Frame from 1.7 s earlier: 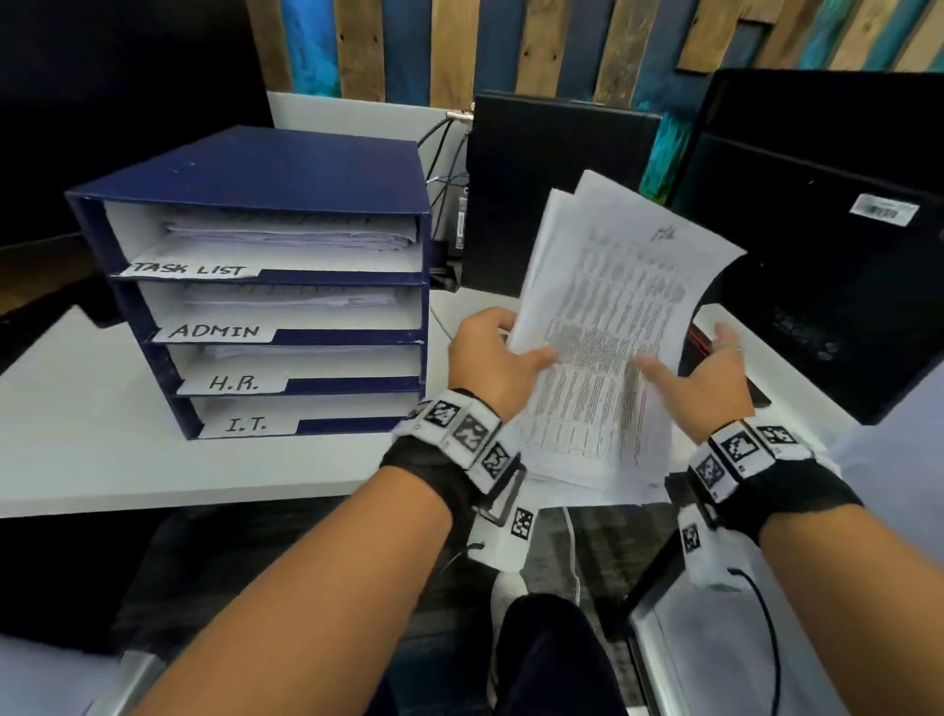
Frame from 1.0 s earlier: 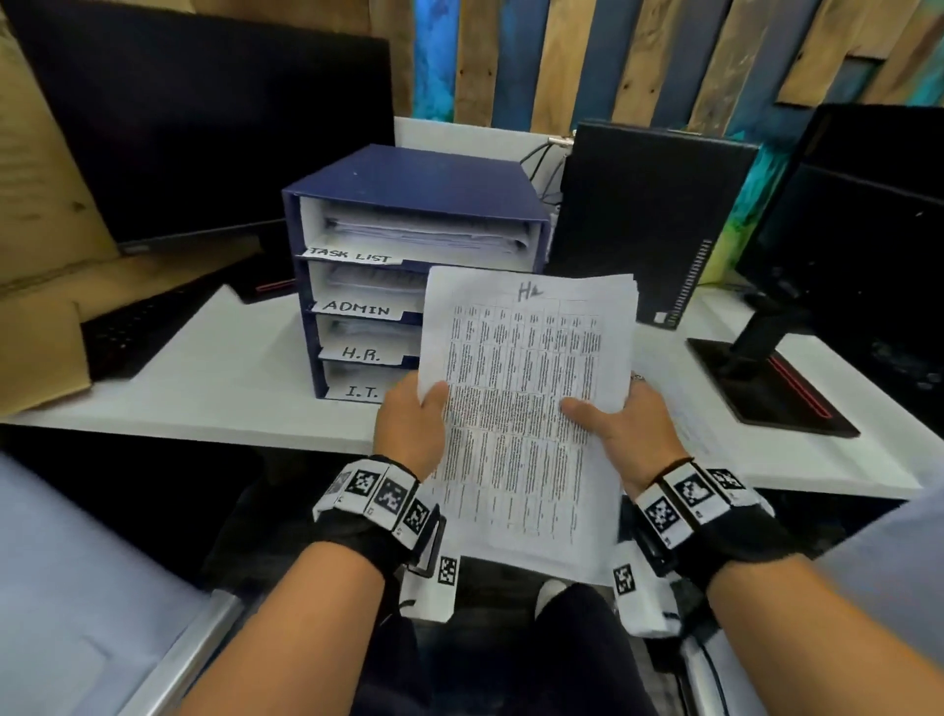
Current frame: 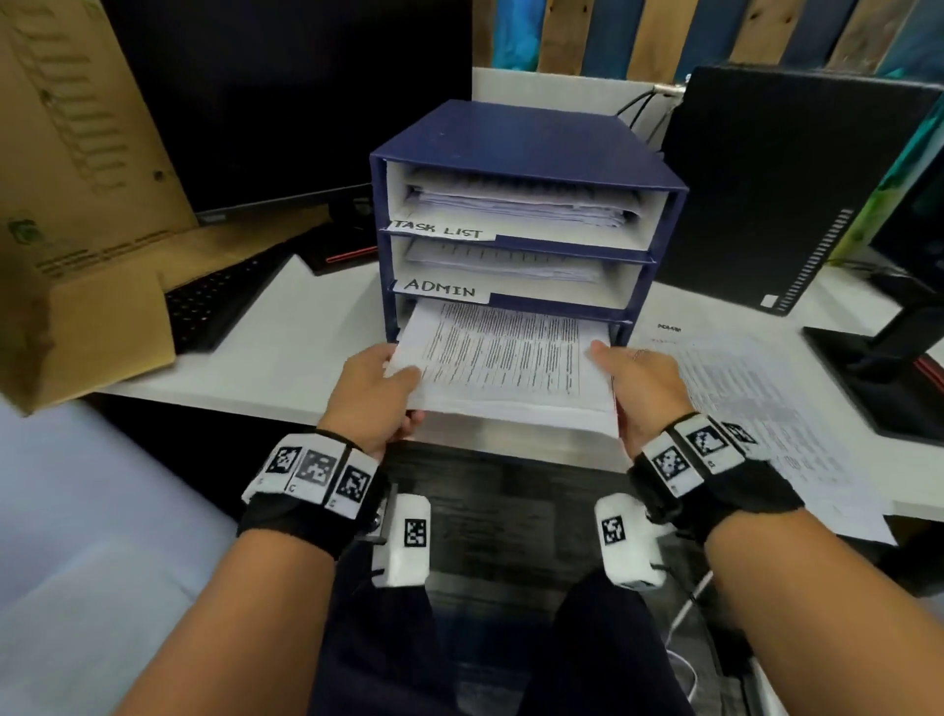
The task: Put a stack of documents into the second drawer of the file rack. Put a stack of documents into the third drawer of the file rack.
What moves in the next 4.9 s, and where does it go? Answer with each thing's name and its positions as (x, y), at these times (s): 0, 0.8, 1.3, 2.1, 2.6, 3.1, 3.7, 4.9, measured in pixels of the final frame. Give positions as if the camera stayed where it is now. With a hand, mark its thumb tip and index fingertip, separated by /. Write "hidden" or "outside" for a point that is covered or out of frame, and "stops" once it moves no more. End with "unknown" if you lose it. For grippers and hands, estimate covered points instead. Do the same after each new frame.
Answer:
paper stack marked HR: (504, 362) (494, 322) (506, 318) hidden hidden hidden hidden hidden
paper stack with red heading: (760, 413) (760, 413) (731, 403) (757, 429) (794, 435) (781, 431) (789, 416) (525, 319)
left hand: (410, 371)/(421, 364) (490, 339)/(503, 324) (620, 382)/(640, 393) (683, 435)/(651, 367) (699, 422)/(658, 371) (690, 427)/(654, 371) (678, 370)/(652, 357) (416, 238)/(410, 267)
right hand: (587, 352)/(583, 368) (540, 352)/(553, 336) (703, 421)/(700, 422) (787, 460)/(846, 446) (920, 458)/(941, 458) (867, 470)/(883, 469) (848, 447)/(857, 420) (612, 362)/(597, 351)

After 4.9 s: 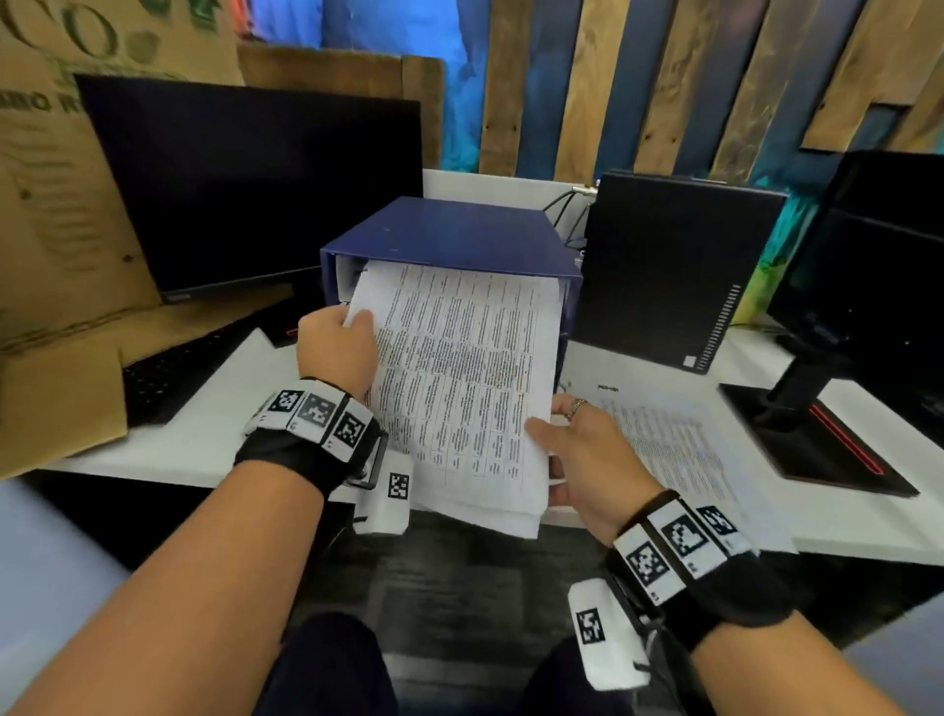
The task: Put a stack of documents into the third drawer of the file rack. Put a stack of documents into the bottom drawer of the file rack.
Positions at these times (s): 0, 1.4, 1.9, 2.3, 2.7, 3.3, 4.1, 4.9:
paper stack with red heading: (460, 384) (462, 289) (452, 283) stops
paper stack marked ADMIN: (671, 450) (671, 450) (671, 449) (695, 449) (713, 459) (726, 454) (727, 439) (711, 424)
left hand: (360, 317)/(353, 342) (466, 295)/(466, 317) (619, 456)/(604, 431) (628, 482)/(633, 436) (629, 479)/(626, 446) (609, 478)/(607, 442) (620, 416)/(614, 437) (608, 378)/(612, 391)
right hand: (530, 420)/(517, 411) (581, 367)/(571, 357) (719, 476)/(753, 473) (744, 487)/(768, 492) (770, 491)/(787, 491) (799, 489)/(804, 486) (798, 490)/(805, 466) (762, 438)/(767, 423)

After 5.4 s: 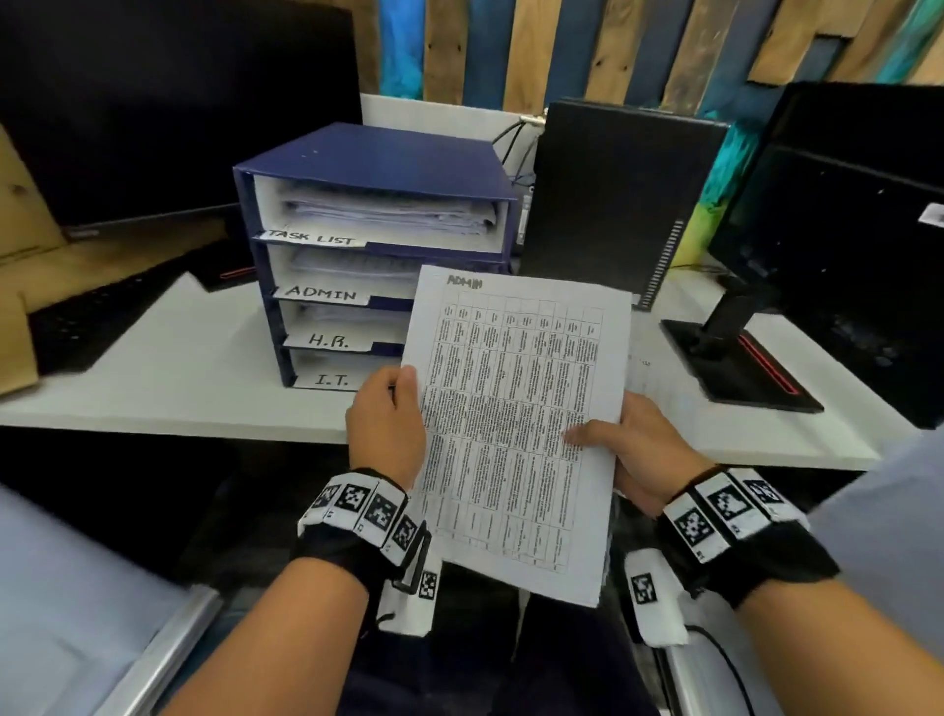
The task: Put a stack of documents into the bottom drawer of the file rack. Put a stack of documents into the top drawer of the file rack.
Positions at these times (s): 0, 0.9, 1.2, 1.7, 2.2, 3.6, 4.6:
paper stack marked ADMIN: (512, 425) (367, 275) (373, 272) (381, 269) (370, 266) stops
paper stack marked TASK LIST: (656, 387) (656, 387) (656, 387) (656, 387) (594, 407) (621, 412) (517, 387)
left hand: (404, 363)/(418, 385) (277, 296)/(287, 302) (290, 253)/(301, 278) (406, 293)/(394, 285) (541, 366)/(545, 374) (571, 373)/(551, 377) (431, 330)/(444, 349)
right hand: (567, 442)/(553, 401) (452, 279)/(461, 288) (451, 290)/(459, 285) (458, 302)/(458, 286) (611, 402)/(625, 397) (669, 439)/(689, 412) (599, 361)/(604, 388)

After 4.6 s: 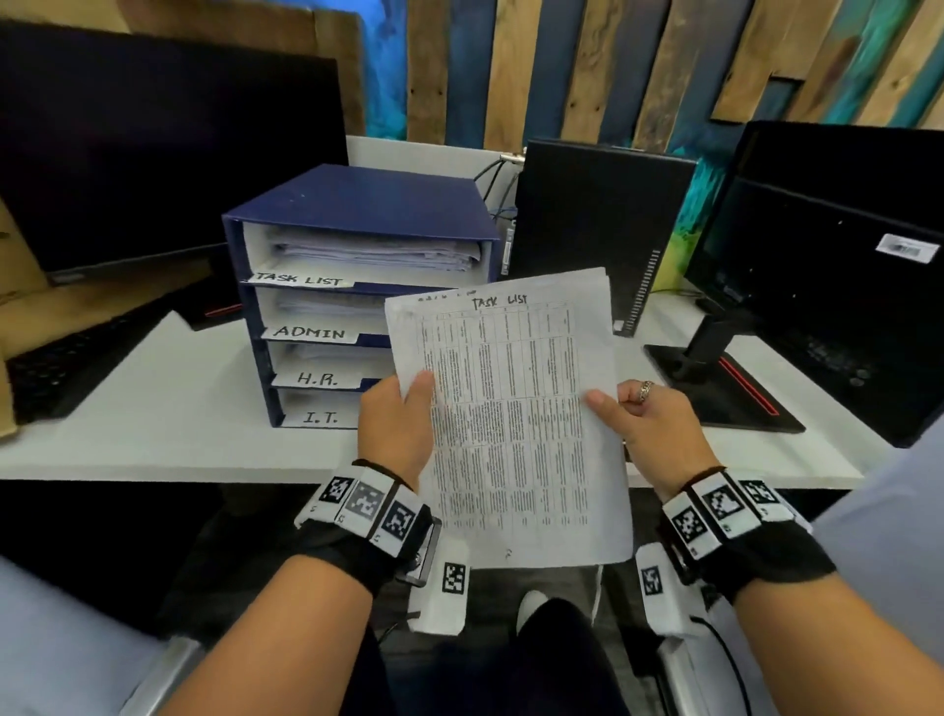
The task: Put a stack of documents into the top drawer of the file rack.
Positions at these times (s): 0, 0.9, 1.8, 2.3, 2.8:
paper stack marked TASK LIST: (509, 421) (367, 302) (369, 251) (409, 259) hidden
left hand: (422, 367)/(435, 385) (272, 331)/(287, 347) (380, 267)/(379, 273) (356, 212)/(378, 216) (373, 211)/(390, 198)
right hand: (587, 392)/(594, 419) (463, 269)/(464, 294) (440, 272)/(432, 243) (466, 232)/(447, 242) (462, 222)/(459, 202)

